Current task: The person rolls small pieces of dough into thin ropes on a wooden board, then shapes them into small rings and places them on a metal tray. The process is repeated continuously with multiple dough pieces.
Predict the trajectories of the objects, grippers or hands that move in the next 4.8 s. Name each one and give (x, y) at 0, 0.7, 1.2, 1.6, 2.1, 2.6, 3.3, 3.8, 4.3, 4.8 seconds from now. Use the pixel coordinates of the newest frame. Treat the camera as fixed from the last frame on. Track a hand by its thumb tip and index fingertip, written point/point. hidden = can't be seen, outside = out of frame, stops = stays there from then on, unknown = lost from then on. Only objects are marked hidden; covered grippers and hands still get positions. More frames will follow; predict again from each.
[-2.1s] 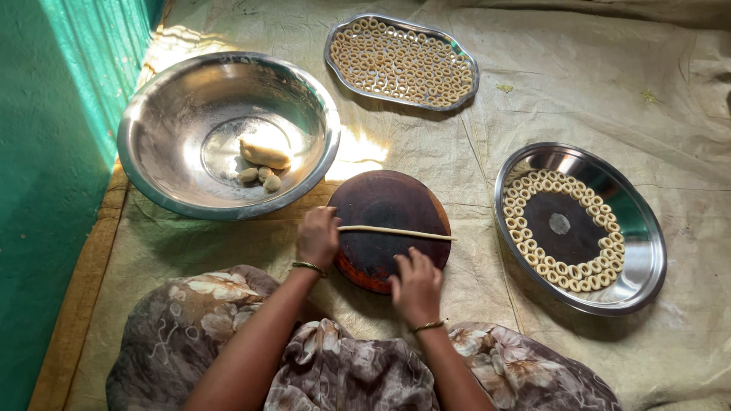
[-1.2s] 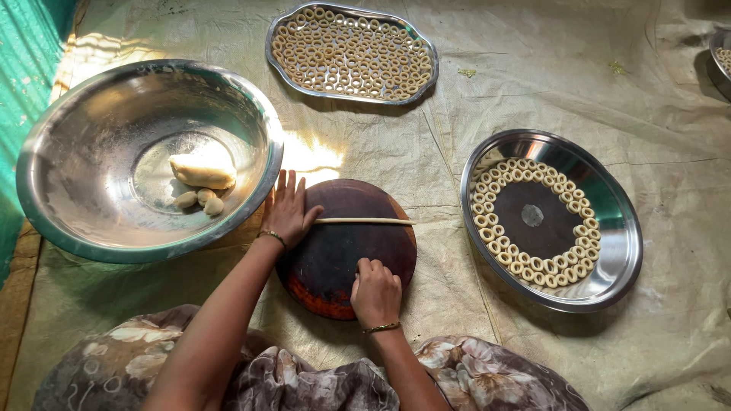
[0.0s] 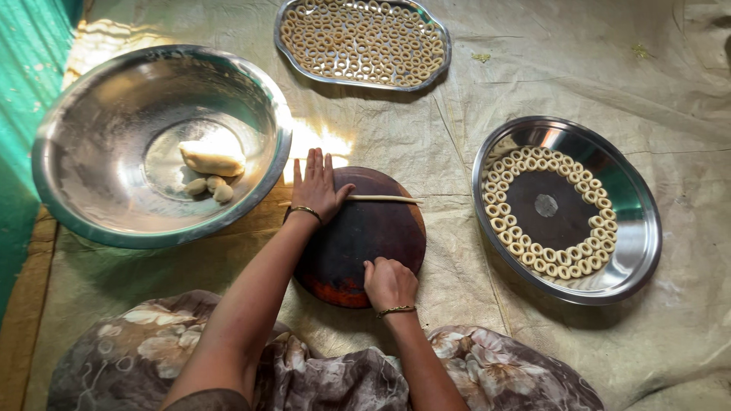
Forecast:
thin dough rope: (356, 198) (358, 252) (354, 229) (354, 232) (358, 253) (357, 244) (360, 258) (353, 229) (356, 250) (348, 232)
left hand: (353, 187)/(329, 156) (353, 299)/(330, 249) (330, 238)/(301, 205) (330, 254)/(305, 215) (344, 312)/(327, 262) (325, 218)/(308, 183) (334, 261)/(324, 217) (334, 203)/(314, 169) (360, 277)/(346, 230) (350, 240)/(331, 203)
right hand: (368, 261)/(377, 272) (370, 263)/(379, 272) (370, 264)/(380, 274) (369, 264)/(379, 274) (369, 265)/(380, 273) (365, 262)/(375, 272) (364, 263)/(375, 272) (366, 262)/(376, 273) (365, 269)/(377, 278) (379, 292)/(392, 304)

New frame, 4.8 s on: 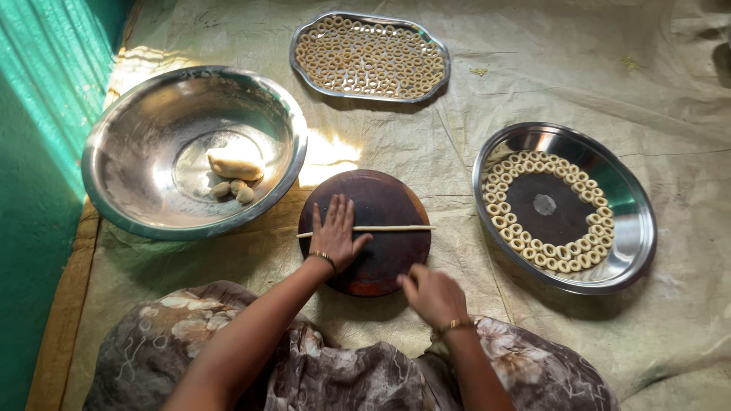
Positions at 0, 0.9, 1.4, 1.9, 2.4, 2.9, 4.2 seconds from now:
thin dough rope: (365, 228) (371, 213) (381, 232) (373, 208) (372, 230) (377, 238) (372, 211)
left hand: (368, 236)/(349, 202) (415, 201)/(395, 170) (437, 249)/(416, 208) (441, 183)/(414, 157) (449, 244)/(430, 206) (448, 258)/(433, 220) (434, 210)/(414, 178)
right hand: (396, 283)/(409, 294) (345, 319)/(359, 319) (348, 324)/(353, 311) (340, 310)/(340, 303) (332, 319)/(334, 310) (335, 322)/(333, 300) (337, 316)/(336, 306)

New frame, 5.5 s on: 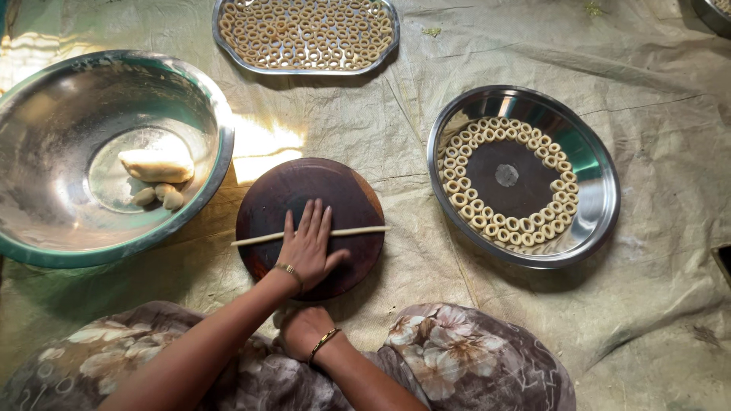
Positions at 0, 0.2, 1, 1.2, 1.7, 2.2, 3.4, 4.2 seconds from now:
thin dough rope: (310, 233) (310, 240) (306, 230) (312, 251) (306, 220) (310, 246) (304, 223) (304, 214)
left hand: (346, 251)/(325, 208) (346, 267)/(326, 219) (319, 231)/(294, 188) (321, 268)/(300, 222) (315, 200)/(288, 167) (321, 290)/(307, 243) (298, 246)/(274, 208) (270, 207)/(246, 177)

